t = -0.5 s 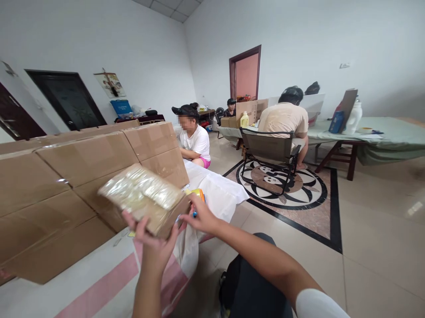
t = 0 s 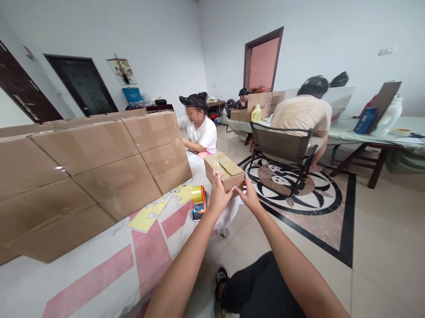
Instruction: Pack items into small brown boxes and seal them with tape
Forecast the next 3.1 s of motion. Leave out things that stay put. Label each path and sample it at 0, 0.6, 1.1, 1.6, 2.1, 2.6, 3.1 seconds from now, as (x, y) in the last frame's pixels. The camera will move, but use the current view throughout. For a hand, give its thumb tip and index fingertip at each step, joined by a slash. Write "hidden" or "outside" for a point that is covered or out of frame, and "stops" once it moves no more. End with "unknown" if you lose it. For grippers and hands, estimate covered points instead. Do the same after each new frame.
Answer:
small sealed brown box with white sticker: (224, 170) (214, 166) (204, 159) (211, 162) (211, 162) (211, 162) hidden
pink and white soft packet: hidden hidden hidden outside outside outside (8, 227)
left hand: (231, 188)/(223, 173) (219, 173)/(213, 162) (199, 169)/(195, 162) outside outside unknown
right hand: (235, 187)/(238, 183) (225, 182)/(231, 176) (219, 182)/(221, 179) (119, 213)/(124, 218) (3, 245)/(17, 229) outside/(0, 248) (14, 227)/(30, 218)

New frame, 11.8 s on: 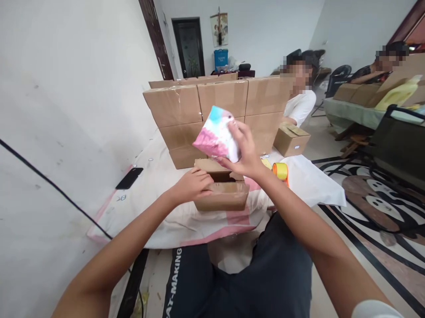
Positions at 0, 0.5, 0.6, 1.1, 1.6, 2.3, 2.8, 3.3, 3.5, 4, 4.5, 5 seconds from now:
small brown box with shiny taped flaps: (222, 190) (217, 187) (216, 187) (211, 186) (210, 179) (215, 181) (219, 183) (218, 182) (222, 186) stops
pink and white soft packet: (217, 137) (206, 158) (207, 164) (206, 173) (208, 179) hidden hidden hidden hidden hidden hidden hidden
right hand: (220, 161)/(228, 123) (208, 172)/(208, 143) (211, 176)/(208, 151) (211, 182)/(202, 162) (213, 181)/(205, 171) (235, 163)/(239, 152) (240, 165)/(237, 160) (282, 164)/(290, 160) (278, 170)/(283, 167) (278, 171)/(278, 171) stops

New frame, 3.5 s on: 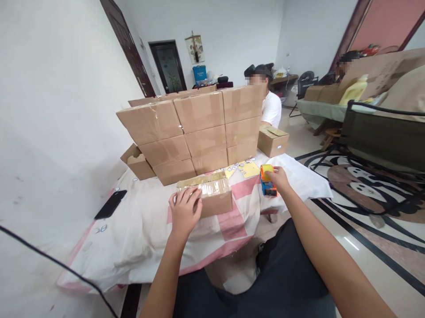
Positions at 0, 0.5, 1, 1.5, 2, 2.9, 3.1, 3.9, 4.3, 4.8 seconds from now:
orange and blue tape dispenser with yellow tape: (268, 180) (268, 182) (268, 182) (267, 182) (267, 182) (245, 189) (253, 191) (255, 191) (255, 184) (254, 188)
left hand: (200, 200)/(203, 192) (210, 199)/(212, 193) (211, 200)/(213, 190) (211, 200)/(212, 190) (211, 200)/(211, 189) (243, 186)/(236, 172) (248, 189)/(239, 169) (255, 200)/(253, 201) (256, 201)/(256, 204) (252, 209)/(252, 217)
right hand: (265, 172)/(269, 168) (265, 173)/(265, 173) (265, 173)/(265, 172) (265, 172)/(265, 173) (264, 172)/(264, 173) (247, 175)/(243, 180) (260, 175)/(251, 181) (268, 174)/(257, 186) (264, 168)/(260, 180) (259, 166)/(255, 172)

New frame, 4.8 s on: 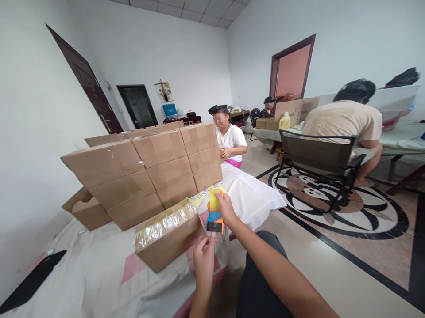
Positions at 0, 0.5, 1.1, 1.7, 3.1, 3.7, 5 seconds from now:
orange and blue tape dispenser with yellow tape: (216, 211) (216, 213) (224, 210) (219, 216) (219, 225) (221, 225) (222, 219)
left hand: (214, 234)/(218, 243) (214, 235)/(218, 244) (219, 236)/(221, 252) (215, 237)/(216, 248) (217, 243)/(219, 249) (222, 241)/(222, 248) (223, 237)/(225, 242)
right hand: (215, 190)/(215, 196) (215, 195)/(213, 199) (223, 198)/(221, 199) (221, 196)/(219, 200) (220, 204)/(217, 212) (223, 205)/(220, 211) (224, 200)/(219, 205)

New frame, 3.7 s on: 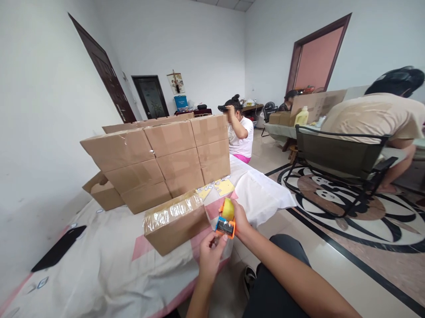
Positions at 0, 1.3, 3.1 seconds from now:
left hand: (227, 234)/(226, 241) (228, 231)/(230, 235) (215, 225)/(226, 238)

